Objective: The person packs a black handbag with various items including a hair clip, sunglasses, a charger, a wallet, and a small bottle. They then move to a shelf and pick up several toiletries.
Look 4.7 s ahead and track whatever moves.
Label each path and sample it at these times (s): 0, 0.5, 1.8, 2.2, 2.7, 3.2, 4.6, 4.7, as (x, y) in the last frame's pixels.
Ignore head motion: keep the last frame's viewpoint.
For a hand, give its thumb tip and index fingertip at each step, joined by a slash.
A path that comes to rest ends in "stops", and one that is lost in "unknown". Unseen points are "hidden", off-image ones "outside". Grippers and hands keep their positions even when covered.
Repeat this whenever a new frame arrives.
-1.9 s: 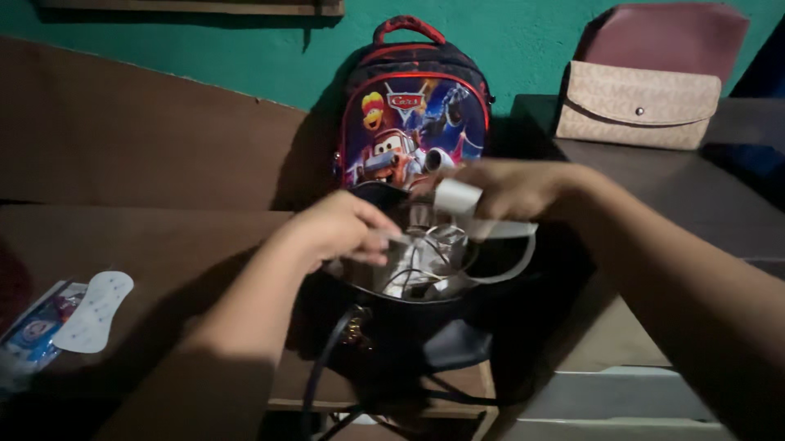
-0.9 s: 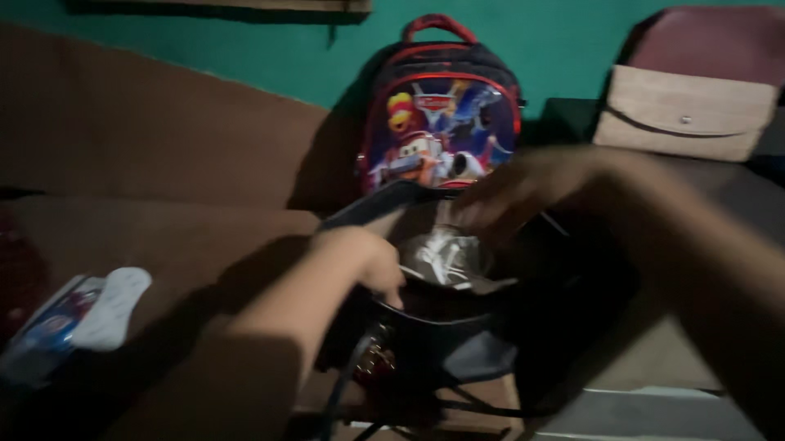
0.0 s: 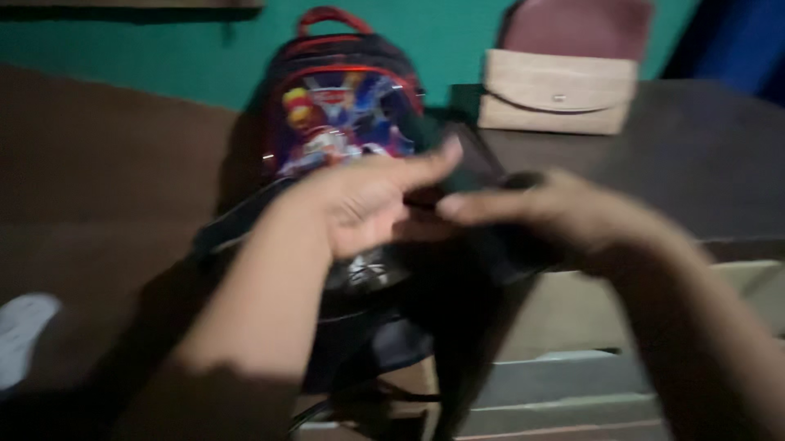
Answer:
black handbag: (362, 312) (362, 312) (362, 312) (362, 312) (362, 312) (361, 289) (361, 308) (361, 308)
black smartphone: (478, 196) (354, 181) hidden hidden hidden hidden hidden hidden
beige patterned wallet: (557, 93) (557, 93) (557, 93) (557, 86) (574, 85) (364, 83) (393, 234) (393, 234)
maroon zip pouch: (579, 29) (579, 29) (579, 29) (579, 29) (579, 29) (579, 29) (579, 29) (563, 81)
left hand: (445, 160)/(453, 185) (325, 185)/(346, 209) (502, 131)/(499, 118) (505, 109)/(472, 81) (469, 121)/(468, 97) (328, 319)/(347, 303) (466, 164)/(470, 161) (498, 133)/(499, 126)
right hand: (485, 217)/(506, 224) (411, 205)/(404, 183) (555, 104)/(556, 78) (574, 117)/(607, 90) (585, 124)/(578, 86) (407, 170)/(382, 139) (561, 84)/(567, 7) (574, 93)/(575, 20)

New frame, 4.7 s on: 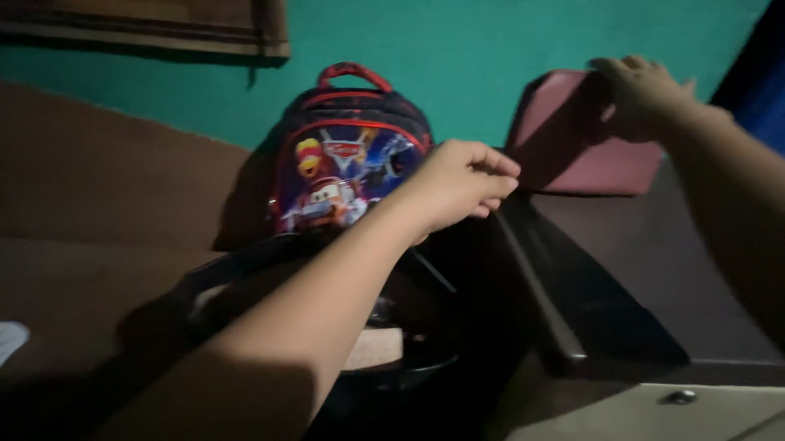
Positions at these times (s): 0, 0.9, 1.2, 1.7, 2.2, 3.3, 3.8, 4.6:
black handbag: (356, 367) (380, 334) (360, 371) (344, 371) (351, 386) (346, 356) (365, 363) (350, 343)
maroon zip pouch: (585, 135) (512, 127) (340, 232) (367, 342) (329, 375) (254, 424) stops
left hand: (511, 186)/(513, 176) (388, 243)/(367, 253) (348, 396)/(352, 370) (302, 373)/(347, 373) (322, 290)/(351, 303) (285, 310)/(271, 297) (303, 348)/(287, 338) (347, 336)/(336, 334)
right hand: (596, 135)/(598, 60) (491, 102)/(494, 29) (380, 192)/(379, 158) (360, 337)/(321, 310) (343, 366)/(321, 338) (467, 298)/(436, 262) (477, 305)/(447, 271) (381, 293)/(371, 284)

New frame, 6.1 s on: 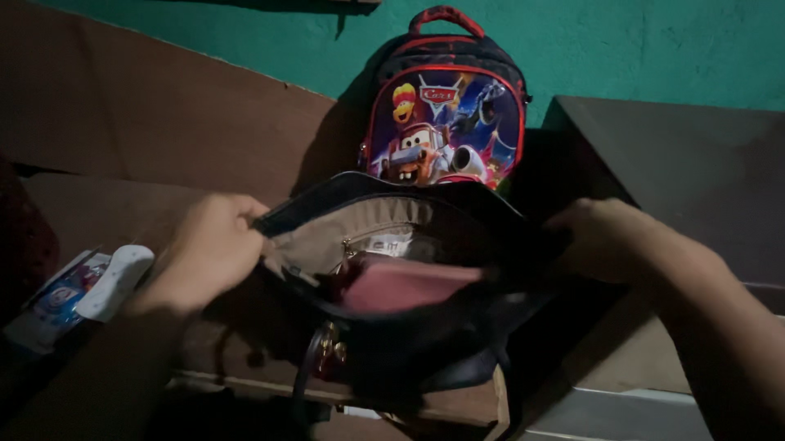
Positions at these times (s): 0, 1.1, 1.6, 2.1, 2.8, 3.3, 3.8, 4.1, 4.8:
black handbag: (411, 312) (414, 314) (407, 314) (401, 317) (409, 321) (407, 333) (427, 348) (427, 344) (411, 327)
left hand: (274, 240)/(280, 221) (386, 244)/(391, 240) (384, 250)/(385, 251) (395, 265)/(381, 257) (399, 290)/(412, 273) (329, 341)/(358, 295) (324, 318)/(340, 306) (324, 300)/(338, 303) (572, 327)/(559, 313)
right hand: (556, 267)/(545, 230) (448, 376)/(415, 368) (381, 294)/(426, 308) (394, 314)/(396, 313) (438, 318)/(430, 302) (490, 305)/(473, 295) (528, 331)/(508, 325) (526, 356)/(515, 335) (626, 348)/(611, 328)

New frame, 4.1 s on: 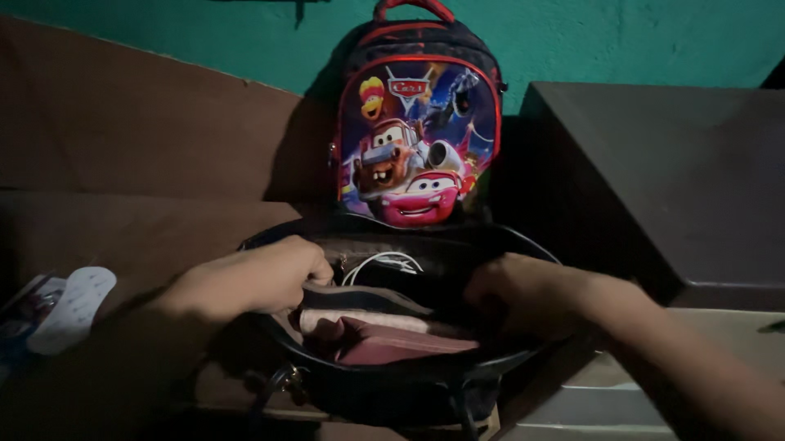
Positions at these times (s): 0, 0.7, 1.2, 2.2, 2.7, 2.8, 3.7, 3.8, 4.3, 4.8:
black handbag: (399, 337) (382, 322) (401, 314) (362, 314) (366, 303) (358, 302) (416, 275) (416, 275) hidden hidden
left hand: (291, 305)/(306, 306) (539, 301)/(526, 289) (573, 315)/(573, 286) (349, 251)/(340, 253) (219, 254)/(214, 261) (206, 253)/(205, 257) (720, 167)/(732, 181) outside outside outside
right hand: (498, 335)/(486, 315) (590, 315)/(577, 297) (593, 276)/(584, 306) (521, 165)/(535, 207) (587, 185)/(593, 213) (582, 196)/(581, 220) outside/(743, 258) outside outside outside

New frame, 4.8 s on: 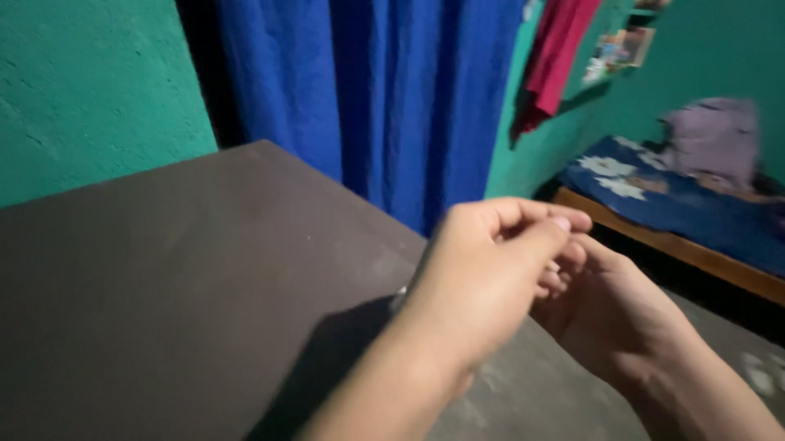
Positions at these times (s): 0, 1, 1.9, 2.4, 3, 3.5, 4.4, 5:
white oval case: hidden hidden hidden (622, 50) (622, 50) (622, 50) (601, 38) (606, 40)
left hand: (561, 223)/(585, 230) (586, 139)/(600, 147) (672, 74)/(670, 83) (631, 61)/(631, 64) (582, 56)/(578, 60) (546, 77)/(543, 79) (538, 89)/(534, 71) (556, 80)/(537, 80)
right hand: (562, 225)/(547, 238) (613, 138)/(597, 146) (688, 87)/(678, 93) (628, 70)/(618, 74) (580, 56)/(574, 63) (567, 67)/(563, 73) (565, 71)/(561, 77) (551, 77)/(545, 76)

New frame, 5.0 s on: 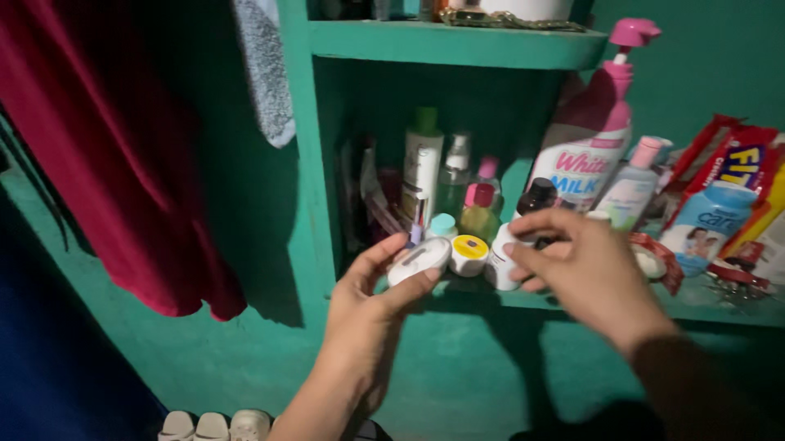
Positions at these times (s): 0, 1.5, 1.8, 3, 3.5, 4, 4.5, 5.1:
white oval case: (420, 262) (483, 362) (484, 374) (455, 370) (602, 349) (635, 333) (634, 340) (610, 360)
white jar with yellow lid: (469, 255) (466, 277) (459, 273) (432, 284) (499, 282) (515, 279) (522, 288) (461, 278)
small white pill bottle: (505, 257) (505, 257) (506, 255) (476, 239) stops
blue baby powder bottle: (708, 228) (708, 228) (708, 228) (708, 228) (708, 228) (714, 227) (699, 229) (624, 282)
left hand: (431, 276)/(407, 241) (428, 248)/(475, 262) (417, 245)/(474, 258) (389, 262)/(448, 272) (457, 258)/(516, 274) (471, 254)/(538, 274) (478, 259)/(548, 288) (424, 249)/(538, 258)
right hand: (499, 252)/(504, 238) (458, 279)/(477, 244) (510, 251)/(543, 240) (499, 248)/(517, 248) (634, 278)/(650, 277) (672, 234)/(718, 238) (658, 240)/(704, 227) (539, 273)/(562, 207)

